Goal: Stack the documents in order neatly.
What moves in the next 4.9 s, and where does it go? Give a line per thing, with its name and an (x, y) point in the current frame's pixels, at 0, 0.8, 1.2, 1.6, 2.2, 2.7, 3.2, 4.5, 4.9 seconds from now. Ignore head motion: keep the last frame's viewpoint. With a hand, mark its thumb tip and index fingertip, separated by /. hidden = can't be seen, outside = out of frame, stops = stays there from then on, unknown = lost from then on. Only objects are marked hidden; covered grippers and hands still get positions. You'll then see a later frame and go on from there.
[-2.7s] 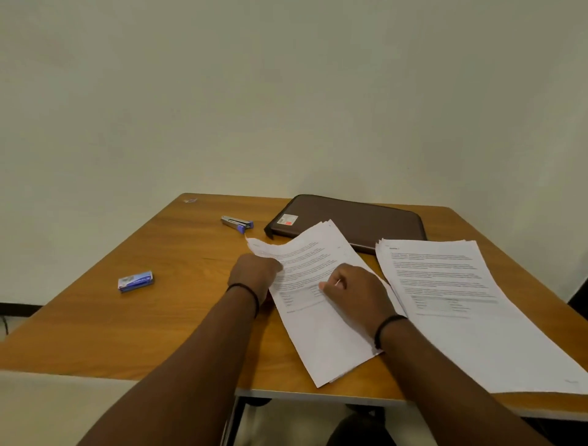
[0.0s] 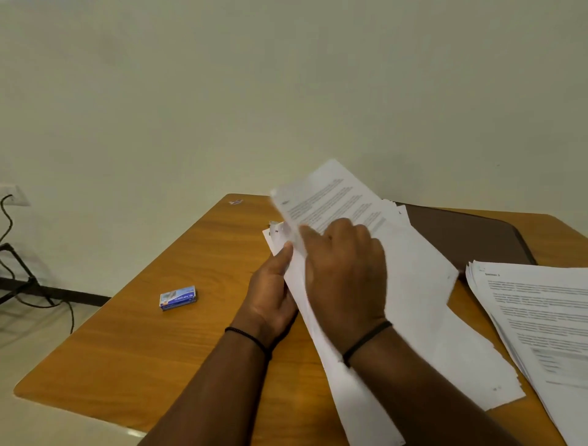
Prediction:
stack of printed documents (financial statement): (390, 313) (417, 327) (417, 332) (415, 333) (369, 357) (401, 373) (393, 332) (402, 376) (383, 366)
printed transcript title sheet: hidden hidden hidden hidden (444, 320) outside outside outside outside
left hand: (297, 242)/(314, 235) (293, 251)/(309, 246) (295, 251)/(310, 248) (296, 253)/(306, 248) (312, 272)/(314, 259) (359, 281)/(329, 255) (505, 337)/(445, 268) (319, 274)/(297, 262) (298, 276)/(289, 286)
right hand: (320, 245)/(314, 232) (310, 272)/(345, 264) (303, 279)/(334, 274) (316, 275)/(326, 275) (466, 219)/(462, 180) outside outside (414, 247)/(430, 250) (356, 311)/(354, 303)

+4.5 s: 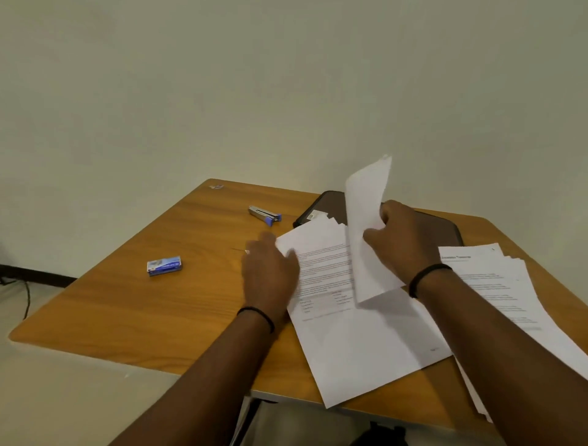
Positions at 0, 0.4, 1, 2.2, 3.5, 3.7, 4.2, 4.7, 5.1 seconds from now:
stack of printed documents (financial statement): (354, 317) (342, 315) (320, 266) (327, 261) (327, 285) (341, 272) stops
stack of printed documents (education transcript): (510, 313) (510, 313) (510, 313) (510, 313) (527, 332) (527, 337) (538, 358) (527, 353) (514, 354)
left hand: (294, 249)/(276, 239) (276, 251)/(268, 259) (269, 228)/(270, 223) (259, 211)/(279, 210) (280, 244)/(245, 218) (328, 228)/(317, 208) (432, 267)/(429, 270) (433, 248)/(437, 253) (425, 247)/(437, 251)
right hand: (372, 229)/(384, 231) (323, 280)/(322, 274) (310, 271)/(309, 259) (295, 229)/(293, 205) (421, 269)/(439, 263) (450, 258)/(455, 261) (482, 277)/(494, 249) (438, 269)/(463, 261) (458, 270)/(458, 272)

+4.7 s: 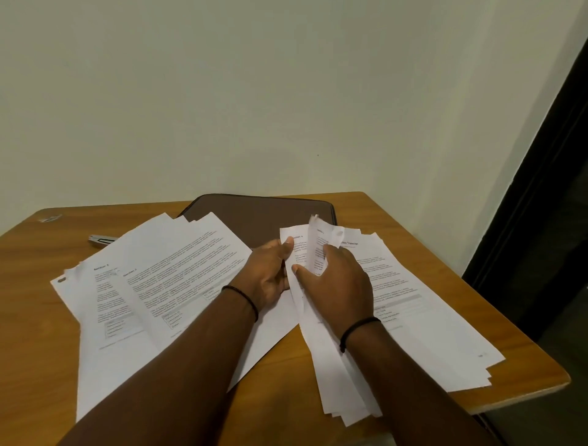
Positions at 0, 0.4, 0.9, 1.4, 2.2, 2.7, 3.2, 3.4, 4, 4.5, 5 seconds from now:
stack of printed documents (financial statement): (161, 299) (161, 299) (161, 299) (166, 312) (140, 312) (142, 310) (142, 310) (142, 312) (156, 313) (141, 313) (179, 304)
stack of printed documents (education transcript): (395, 317) (389, 319) (387, 281) stops
left hand: (293, 240)/(300, 244) (285, 241)/(298, 242) (86, 242)/(89, 234) (95, 261)/(67, 264) (59, 247)/(80, 241) (61, 253)/(83, 240) (63, 256)/(79, 240) (60, 254)/(82, 239) (66, 255)/(80, 242) (57, 240)/(51, 236) (98, 271)/(111, 260)
right hand: (296, 263)/(323, 246) (317, 257)/(321, 258) (198, 267)/(206, 271) (102, 292)/(131, 263) (60, 280)/(103, 262) (120, 256)/(130, 251) (75, 263)/(100, 249) (37, 279)/(95, 256) (103, 255)/(116, 265) (106, 253)/(114, 258) (145, 247)/(132, 242)

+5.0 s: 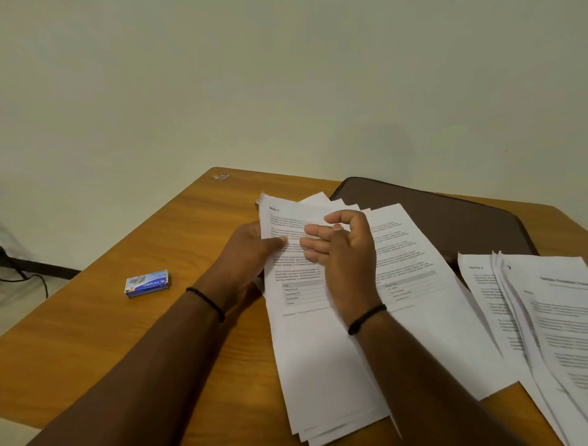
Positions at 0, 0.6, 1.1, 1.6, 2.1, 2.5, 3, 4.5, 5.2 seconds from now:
stack of printed documents (education transcript): (542, 336) (542, 336) (542, 336) (542, 336) (562, 344) (573, 343) (500, 289) (352, 219) outside
single printed sheet: (317, 308) (271, 179) (426, 83) (404, 289) (374, 305) (382, 313) (379, 284) hidden hidden
left hand: (284, 239)/(292, 231) (211, 134)/(214, 121) outside (348, 240)/(353, 250) (321, 257)/(327, 267) (328, 266)/(336, 275) (339, 272)/(357, 257) (327, 168)/(322, 151) outside
right hand: (333, 227)/(326, 219) (324, 255)/(330, 242) (466, 133)/(500, 99) (552, 256)/(551, 281) (485, 352)/(500, 315) (488, 315)/(529, 301) (479, 257)/(476, 246) (470, 205)/(474, 180) outside

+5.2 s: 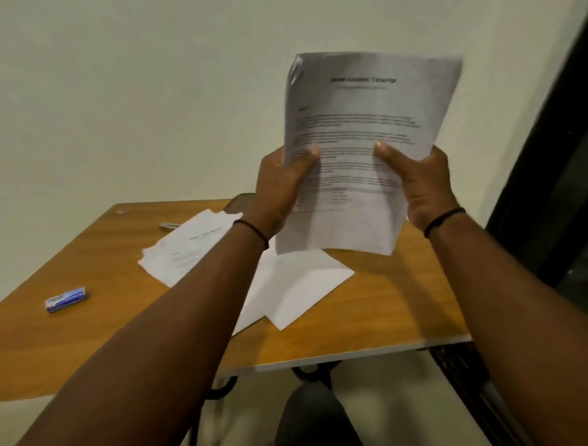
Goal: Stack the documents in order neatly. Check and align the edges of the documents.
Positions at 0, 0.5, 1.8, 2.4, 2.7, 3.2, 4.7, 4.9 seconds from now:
stack of printed documents (financial statement): (257, 271) (257, 271) (257, 271) (257, 271) (257, 271) (257, 271) (191, 194) (194, 199)
stack of printed documents (education transcript): (354, 156) (426, 182) (380, 250) (364, 257) (367, 250) (370, 255) stops
left hand: (315, 150)/(319, 147) (386, 197)/(383, 190) (330, 233)/(313, 222) (309, 234)/(310, 228) (324, 218)/(317, 232) (299, 220)/(288, 229) (187, 180)/(185, 167) (190, 193)/(187, 175)
right hand: (376, 147)/(383, 136) (436, 198)/(446, 184) (409, 234)/(412, 236) (390, 240)/(402, 250) (392, 236)/(398, 242) (369, 232)/(367, 233) (248, 182)/(257, 167) (242, 200)/(248, 187)

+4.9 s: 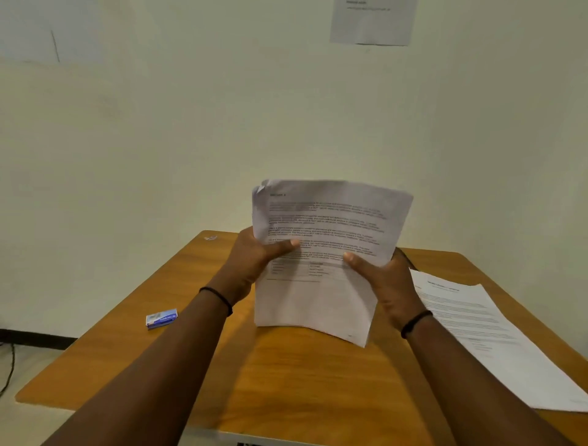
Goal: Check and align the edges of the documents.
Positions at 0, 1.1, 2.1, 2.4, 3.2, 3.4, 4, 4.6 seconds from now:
stack of printed documents (financial statement): (323, 259) (316, 262) (320, 337) (321, 342) (332, 344) (331, 341) stops
left hand: (298, 242)/(295, 224) (285, 224)/(288, 218) (261, 270)/(267, 273) (258, 270)/(262, 269) (258, 257)/(272, 268) (260, 259)/(273, 265) (261, 274)/(267, 270) (261, 270)/(268, 266)
right hand: (345, 256)/(350, 242) (337, 241)/(341, 232) (297, 284)/(302, 287) (244, 298)/(269, 292) (266, 290)/(270, 295) (261, 290)/(275, 299) (295, 280)/(302, 272) (265, 291)/(280, 288)

